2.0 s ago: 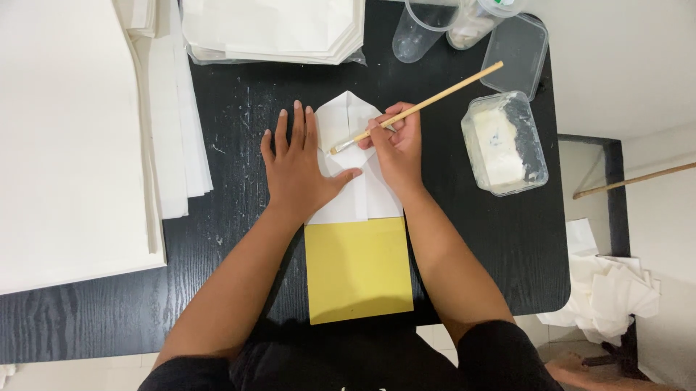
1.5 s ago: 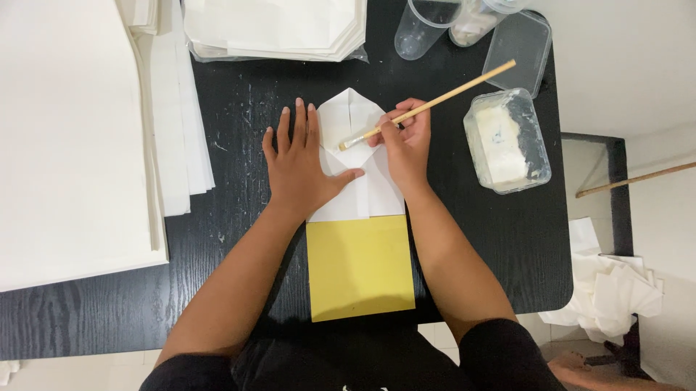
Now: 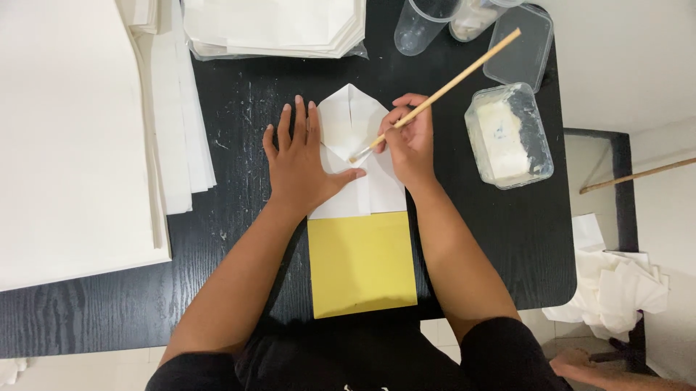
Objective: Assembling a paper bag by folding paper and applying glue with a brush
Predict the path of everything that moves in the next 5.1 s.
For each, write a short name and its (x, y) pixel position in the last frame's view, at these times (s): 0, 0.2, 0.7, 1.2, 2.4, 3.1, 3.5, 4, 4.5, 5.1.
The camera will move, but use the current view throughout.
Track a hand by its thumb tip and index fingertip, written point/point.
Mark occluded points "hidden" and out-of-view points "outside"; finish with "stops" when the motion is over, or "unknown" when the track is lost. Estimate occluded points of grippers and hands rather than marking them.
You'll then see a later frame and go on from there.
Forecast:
long wooden glue brush: (435, 96) (439, 100) (424, 96) (437, 95) (453, 112) (471, 105) (478, 103) (455, 115) (451, 124) (464, 106)
left hand: (367, 175)/(312, 105) (368, 173)/(311, 105) (367, 174)/(312, 106) (367, 175)/(314, 106) (351, 168)/(355, 153) (349, 171)/(354, 154) (339, 169)/(351, 153) (324, 136)/(327, 115) (323, 134)/(325, 123) (322, 135)/(326, 123)
right hand: (386, 130)/(400, 105) (387, 120)/(406, 99) (383, 125)/(395, 101) (387, 129)/(400, 100) (404, 137)/(415, 115) (418, 122)/(434, 107) (423, 118)/(439, 105) (393, 128)/(408, 113) (386, 140)/(399, 126) (412, 127)/(429, 111)

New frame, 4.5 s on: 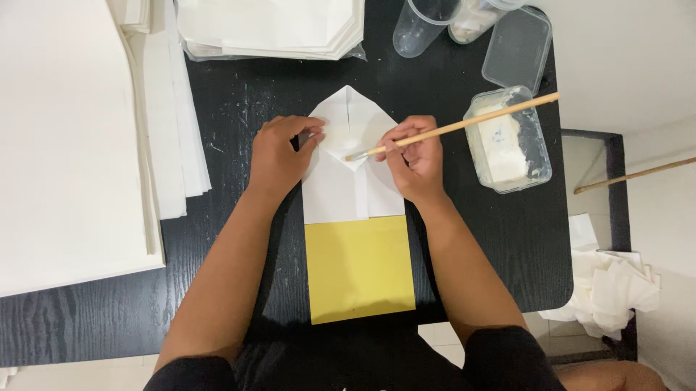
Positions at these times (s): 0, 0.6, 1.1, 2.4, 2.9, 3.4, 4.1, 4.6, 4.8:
long wooden glue brush: (451, 127) (464, 109) (471, 110) (438, 129) (470, 114) (481, 109) (451, 111) (463, 112) (450, 101)
white paper bag with yellow card insert: (355, 206) (354, 205) (355, 205) (354, 206) (355, 205) (355, 205) (356, 210) (356, 225) (355, 223)
left hand: (320, 136)/(323, 125) (319, 137)/(324, 126) (320, 137)/(323, 126) (319, 136)/(322, 125) (319, 136)/(323, 126) (320, 137)/(323, 126) (328, 131)/(330, 106) (349, 157)/(350, 137) (359, 168)/(360, 136)
right hand: (385, 143)/(398, 129) (411, 130)/(429, 113) (415, 128)/(433, 112) (376, 145)/(383, 132) (417, 123)/(431, 113) (425, 123)/(440, 108) (424, 106)/(428, 103) (430, 106)/(436, 105) (401, 96)/(415, 88)

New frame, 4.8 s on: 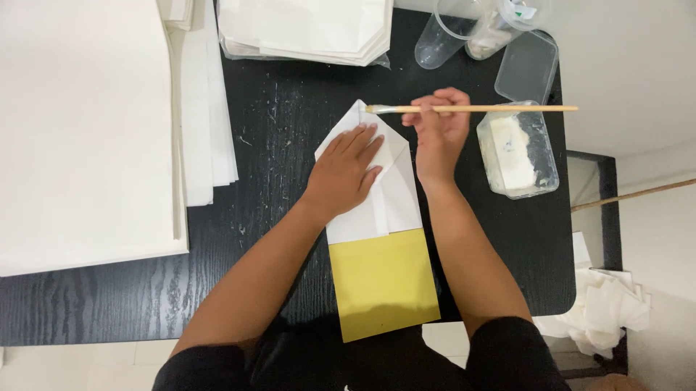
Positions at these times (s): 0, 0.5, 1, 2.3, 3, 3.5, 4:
long wooden glue brush: (471, 109) (437, 105) (436, 106) (437, 104) (424, 136) (428, 125) (446, 115)
right hand: (425, 102)/(439, 95) (384, 113)/(397, 100) (380, 113)/(393, 100) (384, 104)/(394, 105) (377, 119)/(383, 113) (384, 108)/(388, 101) (390, 112)/(404, 100)

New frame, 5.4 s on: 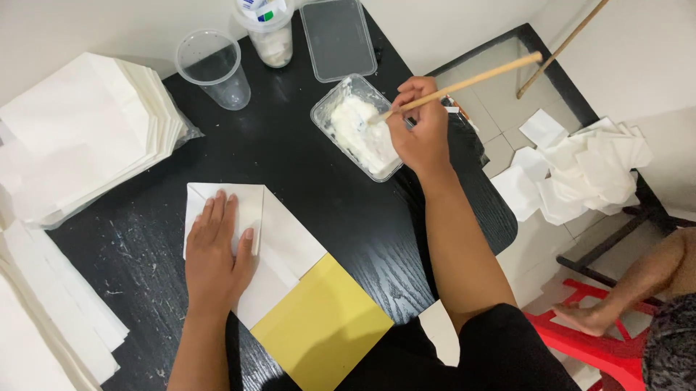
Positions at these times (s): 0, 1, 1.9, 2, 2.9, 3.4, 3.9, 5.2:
long wooden glue brush: (455, 88) (396, 108) (269, 122) (266, 125) (266, 144) (268, 129) (278, 136) (265, 138)
right hand: (397, 111)/(403, 92) (340, 118)/(354, 103) (228, 151)/(231, 132) (224, 157)/(224, 137) (218, 172)/(209, 161) (225, 161)/(224, 146) (232, 167)/(225, 155) (221, 165)/(218, 151)

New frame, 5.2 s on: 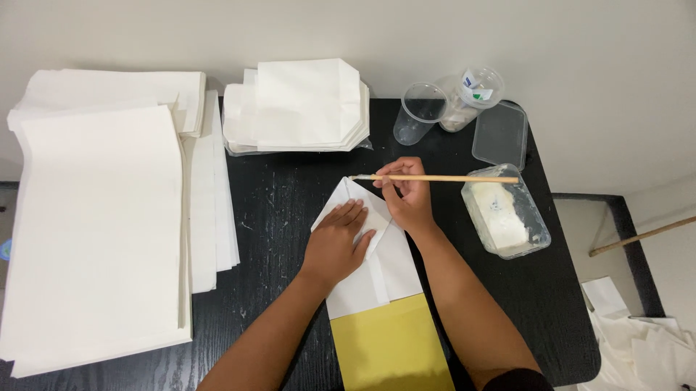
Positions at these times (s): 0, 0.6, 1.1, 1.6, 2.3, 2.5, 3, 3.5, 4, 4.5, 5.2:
long wooden glue brush: (433, 178) (422, 190) (449, 181) (422, 176) (423, 187) (440, 187) (471, 179) (525, 239) (518, 224) (510, 223) (510, 223)
left hand: (374, 231)/(367, 208) (373, 233)/(368, 209) (374, 232)/(367, 209) (374, 232)/(368, 209) (373, 232)/(367, 209) (373, 232)/(367, 210) (373, 226)/(367, 209) (408, 268)/(411, 242) (400, 259)/(400, 235) (363, 226)/(354, 206) (349, 226)/(327, 196)
right hand: (383, 179)/(391, 169) (376, 190)/(377, 179) (398, 186)/(399, 181) (374, 180)/(380, 172) (374, 184)/(380, 174) (386, 185)/(390, 178) (406, 178)/(411, 169) (507, 199)/(493, 198) (523, 212)/(503, 195) (564, 223)/(535, 190) (370, 205)/(382, 197)

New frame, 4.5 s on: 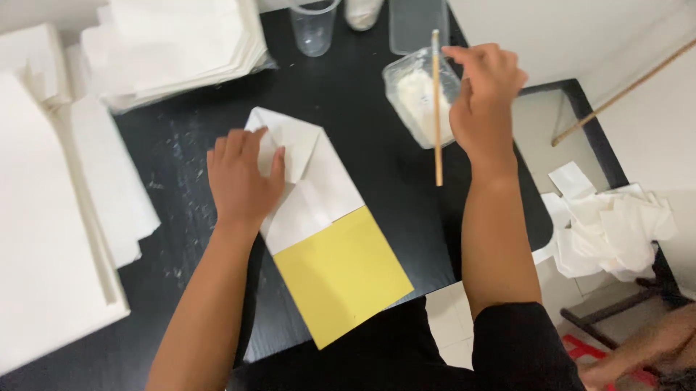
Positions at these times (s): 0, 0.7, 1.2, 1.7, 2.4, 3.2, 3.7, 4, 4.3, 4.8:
left hand: (280, 150)/(264, 132) (273, 158)/(236, 131) (263, 188)/(271, 159) (273, 169)/(272, 155) (268, 160)/(272, 148) (264, 157)/(257, 159) (259, 155)/(264, 148) (258, 160)/(251, 162) (257, 165)/(247, 152) (260, 156)/(227, 129)
right hand: (478, 83)/(441, 53) (292, 131)/(304, 120) (315, 166)/(292, 150) (299, 154)/(290, 145) (292, 156)/(281, 138) (288, 148)/(281, 147) (283, 159)/(274, 151) (287, 158)/(269, 147) (287, 146)/(284, 145) (280, 152)/(268, 148)

